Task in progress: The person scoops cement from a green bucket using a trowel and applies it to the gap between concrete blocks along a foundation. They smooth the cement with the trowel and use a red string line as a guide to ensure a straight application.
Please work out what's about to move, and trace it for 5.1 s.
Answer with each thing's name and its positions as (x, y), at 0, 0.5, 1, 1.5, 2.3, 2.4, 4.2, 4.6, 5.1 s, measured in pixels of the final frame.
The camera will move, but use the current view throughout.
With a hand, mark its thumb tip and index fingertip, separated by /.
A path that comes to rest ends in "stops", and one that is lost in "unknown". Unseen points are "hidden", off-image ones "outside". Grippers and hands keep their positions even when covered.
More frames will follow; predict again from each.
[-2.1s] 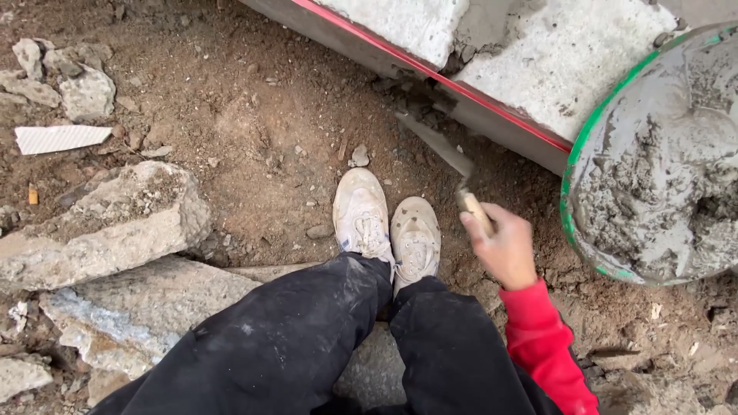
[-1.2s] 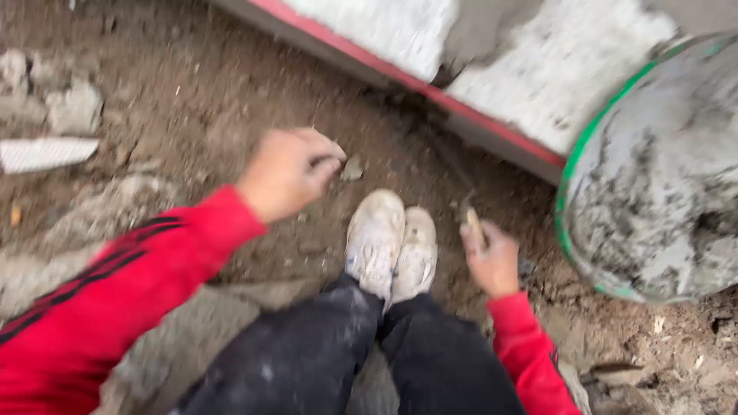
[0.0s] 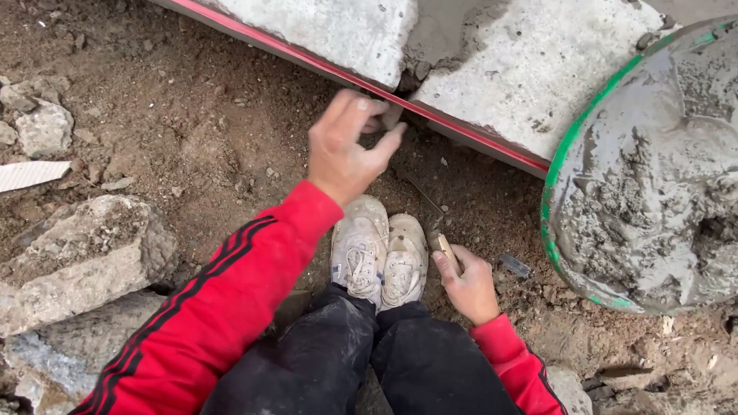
steel trowel with wooden handle: (436, 219) (463, 229) (404, 203) (374, 209) (361, 224) (366, 227) hidden (411, 206) (408, 205)
left hand: (398, 127)/(382, 111) (326, 192)/(332, 189) (418, 226)/(414, 234) (385, 242)/(388, 247) (370, 229)/(363, 244) (374, 232)/(368, 244) outside outside outside
right hand: (439, 254)/(439, 257) (462, 267)/(466, 278) (418, 250)/(413, 239) (497, 304)/(510, 298) (542, 300)/(558, 323) (535, 300)/(547, 317) unknown

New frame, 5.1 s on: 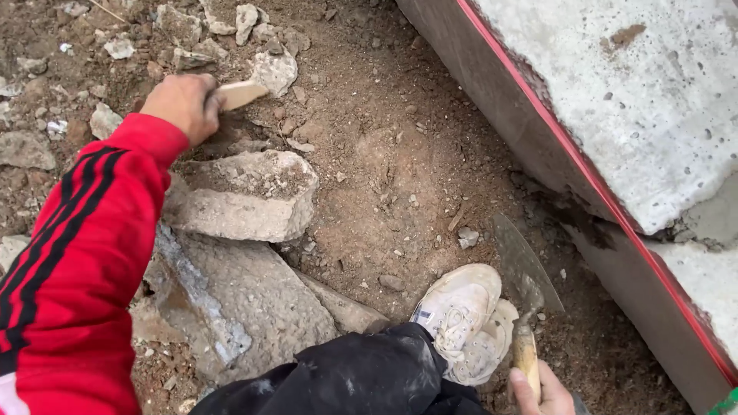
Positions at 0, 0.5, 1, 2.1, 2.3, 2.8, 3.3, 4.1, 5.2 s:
steel trowel with wooden handle: (529, 302) (435, 203) (355, 167) (263, 214) (260, 202) (476, 277) (527, 332) (537, 332) (517, 325)
long white and tan tile shard: (234, 96) (225, 193) (224, 191) (220, 201) (217, 208) (454, 243) (598, 242) hidden hidden
small pointed white tile fragment: hidden hidden hidden hidden (413, 89) (413, 89) (413, 89) (413, 89) (433, 87)
left hand: (219, 105)/(214, 115) (219, 216)/(199, 210) (225, 221)/(205, 204) (235, 217)/(200, 216) (226, 224)/(205, 203) (438, 243)/(431, 235) (585, 258)/(567, 256) (428, 126)/(436, 118) (437, 87)/(423, 100)
right hand: (512, 363)/(509, 379) (431, 266)/(445, 267) (339, 241)/(345, 258) (276, 274)/(302, 272) (284, 268)/(299, 289) (470, 340)/(470, 364) (520, 390)/outside (533, 405)/outside (515, 406)/outside

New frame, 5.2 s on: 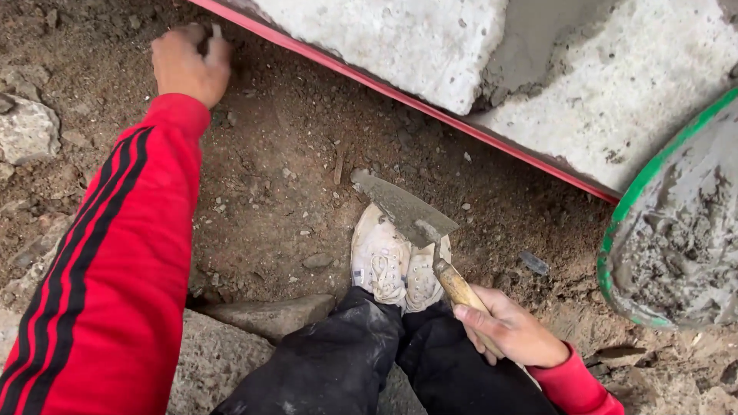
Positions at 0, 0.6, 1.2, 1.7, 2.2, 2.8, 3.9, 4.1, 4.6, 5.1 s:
steel trowel with wooden handle: (429, 236) (438, 254) (444, 255) (442, 258) (459, 272) outside outside outside outside outside
small pointed white tile fragment: (212, 35) (447, 139) hidden hidden hidden hidden hidden hidden hidden hidden
left hand: (216, 32)/(217, 55) (434, 139)/(414, 141) (461, 133)/(443, 126) (445, 108)/(423, 109) (308, 124)/(303, 114) outside (173, 113)/(169, 67) (225, 103)/(223, 75) (313, 125)/(311, 104) (296, 106)/(286, 92)
right hand: (454, 311)/(469, 326) (461, 324)/(473, 343) (462, 322)/(474, 340) (460, 324)/(473, 340) (483, 340)/(485, 331) outside outside outside outside outside

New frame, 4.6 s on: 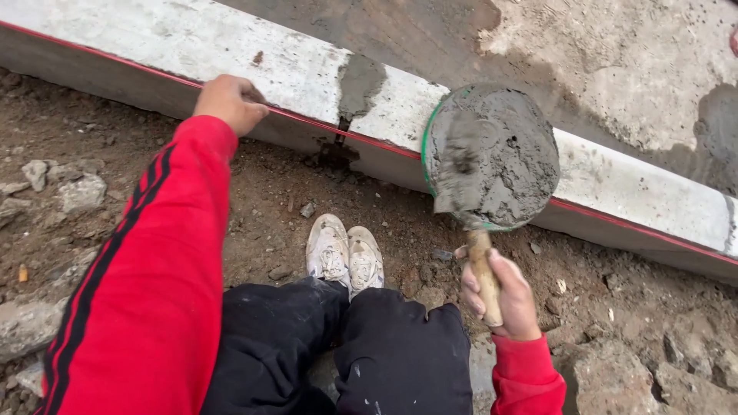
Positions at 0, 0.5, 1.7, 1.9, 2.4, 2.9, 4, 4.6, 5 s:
steel trowel with wooden handle: (468, 207) (554, 208) (467, 248) (396, 233) (372, 182) (356, 197) (372, 171) (365, 186) (369, 184)
left hand: (266, 112)/(265, 109) (260, 110)/(255, 110) (222, 105)/(219, 109) (203, 113)/(205, 116) (236, 94)/(244, 89) (204, 99)/(211, 97) (206, 89)/(217, 89) (233, 89)/(244, 89) (274, 112)/(276, 92)
right hand: (488, 254)/(464, 257) (530, 262)/(541, 270) (448, 282)/(463, 275) (404, 268)/(412, 255) (385, 219)/(390, 209) (373, 220)/(376, 217) (389, 198)/(392, 209) (377, 218)/(384, 213) (379, 216)/(385, 213)

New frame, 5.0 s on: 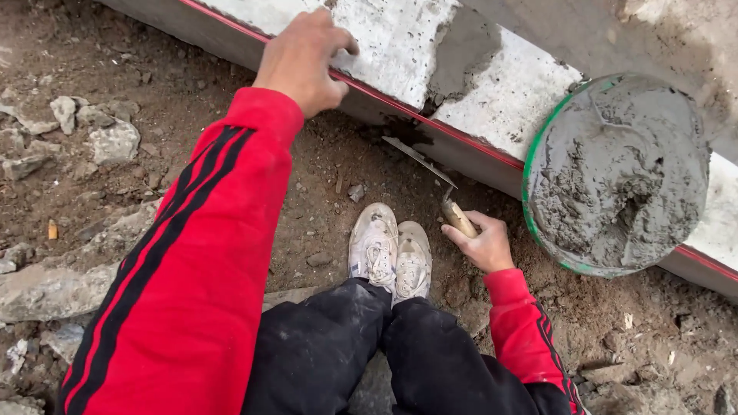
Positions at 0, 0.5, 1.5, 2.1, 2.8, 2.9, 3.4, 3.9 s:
steel trowel with wooden handle: (438, 184) (450, 171) (432, 203) (408, 176) (429, 177) (431, 176) (442, 174) (455, 176)
left hand: (340, 86)/(348, 58) (373, 96)/(387, 83) (344, 100)/(346, 99) (311, 124)/(311, 126) (307, 123)/(310, 122) (312, 123)/(315, 122) (374, 78)/(371, 86) (370, 81)/(366, 87)
right hand: (443, 228)/(450, 223) (453, 213)/(460, 212) (437, 235)/(444, 231) (414, 205)/(426, 204) (435, 211)/(443, 209) (439, 212)/(447, 209) (453, 211)/(459, 206) (464, 215)/(470, 207)

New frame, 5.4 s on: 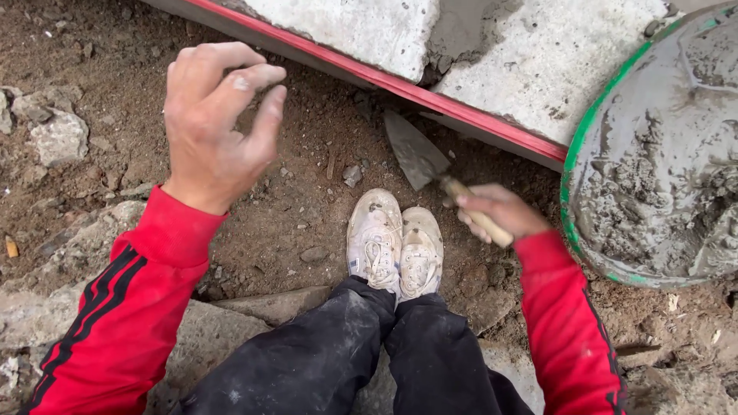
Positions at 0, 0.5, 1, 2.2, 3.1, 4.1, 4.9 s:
steel trowel with wooden handle: (432, 171) (399, 160) (444, 166) (441, 188) (457, 185) (455, 188) (440, 181)
left hand: (280, 84)/(281, 76) (280, 91)/(283, 89) (263, 87)/(268, 84) (340, 76)/(339, 46) (356, 40)/(367, 48) (362, 37)/(366, 52) (360, 39)/(364, 55)
right hand: (458, 201)/(452, 210) (421, 176)/(417, 200) (460, 209)/(471, 188) (458, 227)/(474, 208) (459, 232)/(479, 213) (461, 233)/(466, 218) (451, 219)/(458, 211)

